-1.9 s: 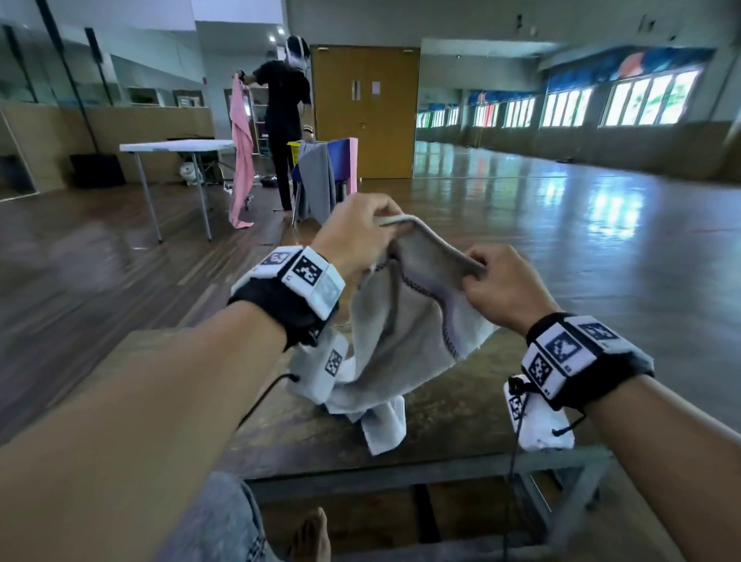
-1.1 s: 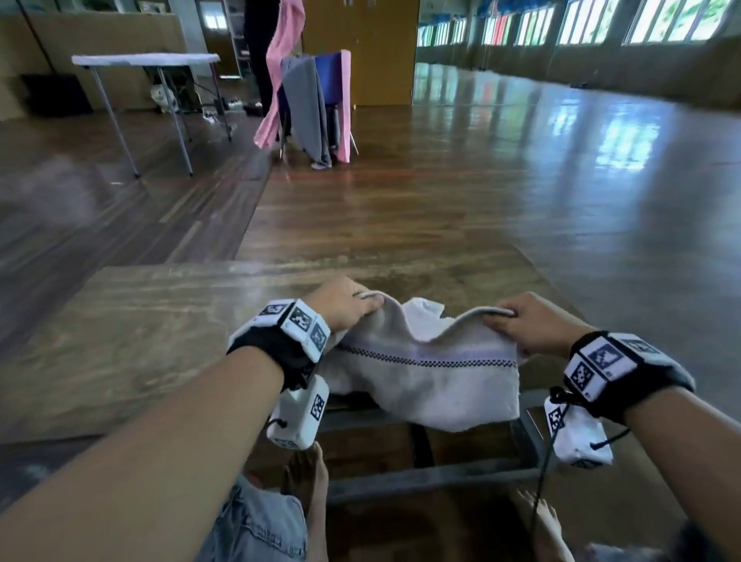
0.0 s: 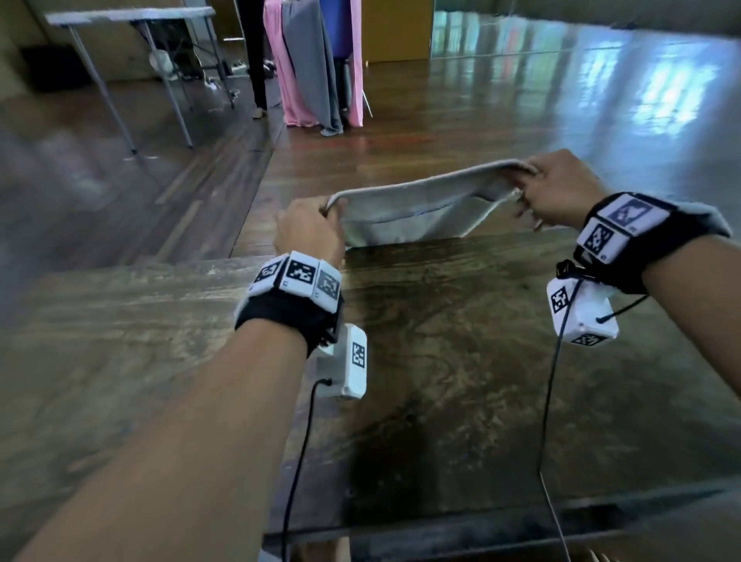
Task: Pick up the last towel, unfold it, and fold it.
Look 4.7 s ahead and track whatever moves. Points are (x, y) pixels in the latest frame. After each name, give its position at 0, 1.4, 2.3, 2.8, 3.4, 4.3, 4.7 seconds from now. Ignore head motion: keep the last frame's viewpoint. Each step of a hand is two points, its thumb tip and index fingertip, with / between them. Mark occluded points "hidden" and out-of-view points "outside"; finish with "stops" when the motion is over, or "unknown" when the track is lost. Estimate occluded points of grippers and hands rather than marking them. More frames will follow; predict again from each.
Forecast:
white towel with checkered stripe: (423, 209) (491, 354) (473, 410) (485, 385) (490, 376) (488, 401) (492, 404)
left hand: (341, 192)/(347, 215) (387, 410)/(372, 424) (460, 339)/(457, 316) (447, 332)/(448, 307) (449, 333)/(446, 307) (395, 420)/(348, 415) (392, 488)/(362, 485)
right hand: (514, 174)/(504, 196) (686, 419)/(651, 395) (515, 332)/(502, 320) (553, 285)/(568, 278) (549, 263)/(550, 246) (709, 492)/(718, 521) (625, 523)/(645, 548)

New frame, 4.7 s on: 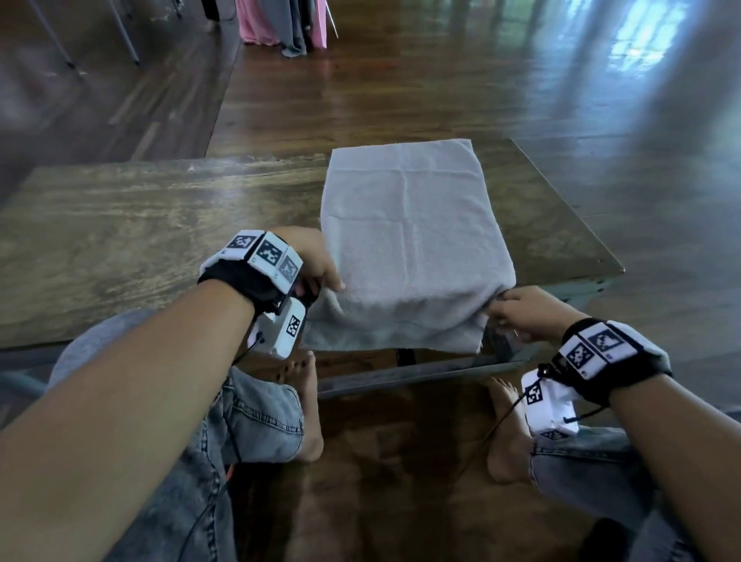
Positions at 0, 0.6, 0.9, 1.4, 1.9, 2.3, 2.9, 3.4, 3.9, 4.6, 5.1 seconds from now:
white towel with checkered stripe: (409, 243) (409, 221) (413, 219) (418, 196) (415, 204) (427, 209) (429, 209) (428, 230) (427, 248) (415, 258) (418, 254)
left hand: (340, 291)/(320, 291) (368, 258)/(362, 240) (369, 311)/(378, 273) (353, 190)/(354, 179) (339, 171)/(324, 191) (329, 175)/(327, 196) (346, 162)/(350, 189) (337, 230)/(333, 217) (320, 158)/(324, 173) (348, 180)/(340, 182) (358, 165)/(355, 170)
right hand: (485, 312)/(492, 320) (507, 286)/(470, 250) (490, 304)/(466, 253) (521, 234)/(505, 231) (502, 217)/(494, 221) (541, 184)/(528, 216) (550, 189)/(534, 207) (552, 203)/(533, 220) (519, 169)/(511, 187) (470, 179)/(474, 182) (460, 169)/(464, 170)

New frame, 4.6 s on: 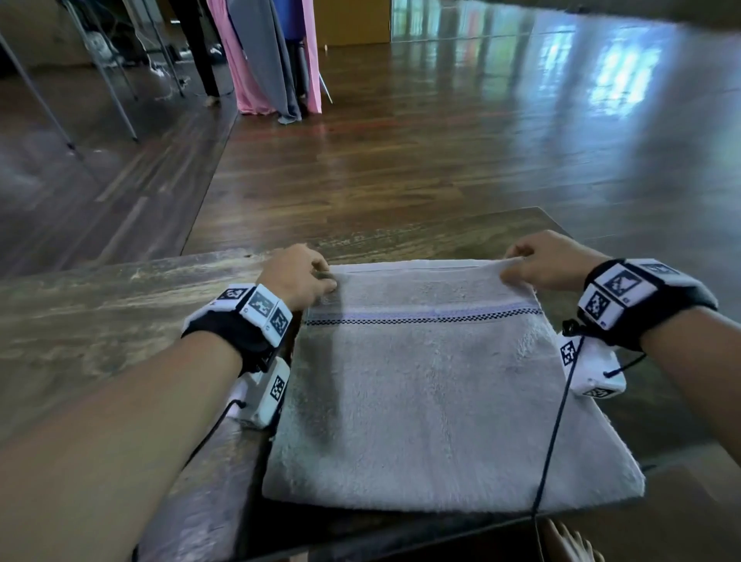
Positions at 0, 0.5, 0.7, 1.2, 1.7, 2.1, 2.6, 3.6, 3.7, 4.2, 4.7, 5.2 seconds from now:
white towel with checkered stripe: (434, 382) (438, 380) (438, 368) (434, 379) (437, 391) (436, 385) (437, 352) (439, 369) (444, 391) (430, 355) (427, 349) (420, 289)
left hand: (337, 283)/(326, 284) (348, 266)/(344, 272) (331, 253)/(332, 258) (307, 289)/(304, 286) (296, 315)/(297, 310) (295, 311)/(291, 302) (291, 221)/(295, 225) (287, 383)/(290, 383) (286, 404)/(283, 410) (304, 318)/(296, 322) (307, 303)/(303, 303) (290, 321)/(295, 309)
right hand: (501, 271)/(506, 276) (488, 261)/(492, 262) (503, 241)/(506, 242) (536, 271)/(541, 262) (543, 297)/(532, 288) (554, 280)/(548, 261) (579, 213)/(579, 212) (601, 363)/(602, 372) (600, 383)/(597, 393) (528, 294)/(537, 305) (523, 293)/(531, 298) (554, 300)/(552, 294)

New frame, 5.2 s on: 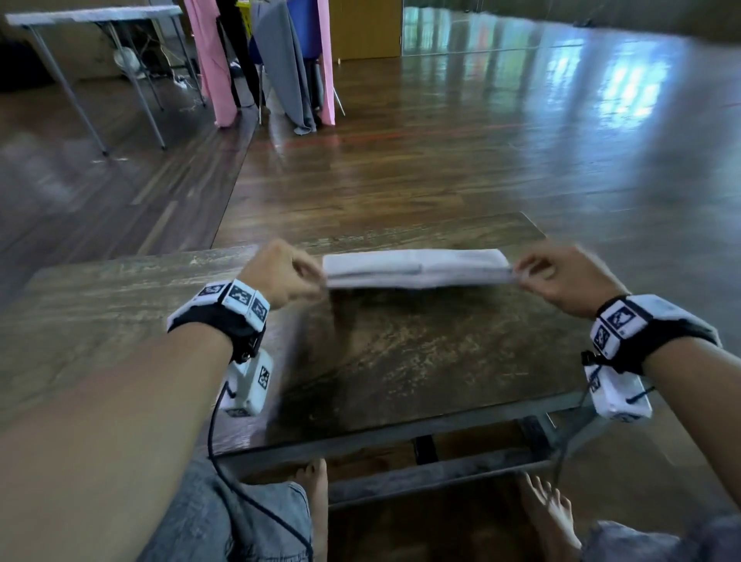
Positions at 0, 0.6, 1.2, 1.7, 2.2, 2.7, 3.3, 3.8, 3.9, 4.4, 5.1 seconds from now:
white towel with checkered stripe: (417, 269) (418, 292) (419, 293) (420, 291) (420, 294) (425, 322) (426, 323) (416, 330) (423, 334) (444, 328) (456, 305)
left hand: (322, 290)/(326, 281) (330, 305)/(314, 307) (323, 314)/(312, 308) (385, 327)/(379, 319) (375, 331)/(375, 325) (422, 336)/(414, 299) (383, 361)/(378, 294) (383, 310)/(356, 311) (386, 318)/(355, 321) (359, 338)/(397, 348) (402, 314)/(388, 316)
right hand: (517, 280)/(515, 274) (522, 297)/(533, 313) (530, 310)/(547, 318) (469, 316)/(469, 310) (476, 325)/(475, 320) (429, 335)/(419, 298) (460, 345)/(478, 290) (444, 352)/(450, 293) (456, 347)/(460, 290) (498, 372)/(469, 321) (475, 353)/(473, 346)

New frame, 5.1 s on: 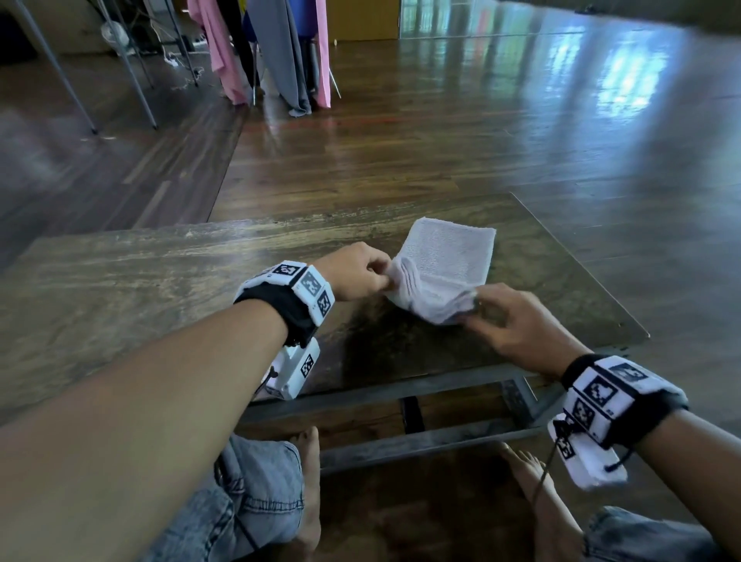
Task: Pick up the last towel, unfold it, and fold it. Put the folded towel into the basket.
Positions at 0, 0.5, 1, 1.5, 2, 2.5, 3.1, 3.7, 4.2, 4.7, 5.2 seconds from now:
white towel with checkered stripe: (442, 272) (421, 304) (419, 298) (412, 296) (434, 312) (420, 307) (411, 306) (408, 311) (372, 275) outside outside
left hand: (391, 281)/(378, 284) (376, 280)/(364, 294) (384, 256)/(367, 264) (377, 250)/(368, 244) (430, 303)/(442, 277) (415, 310)/(397, 256) (421, 329)/(396, 271) (391, 301)/(348, 289) (347, 249)/(332, 255) outside outside
right hand: (459, 317)/(457, 311) (454, 271)/(456, 278) (442, 260)/(448, 268) (453, 264)/(462, 273) (463, 266)/(474, 271) (432, 309)/(443, 272) (414, 309)/(425, 268) (412, 320)/(437, 283) (419, 239)/(389, 265) outside (92, 547)/(117, 519)

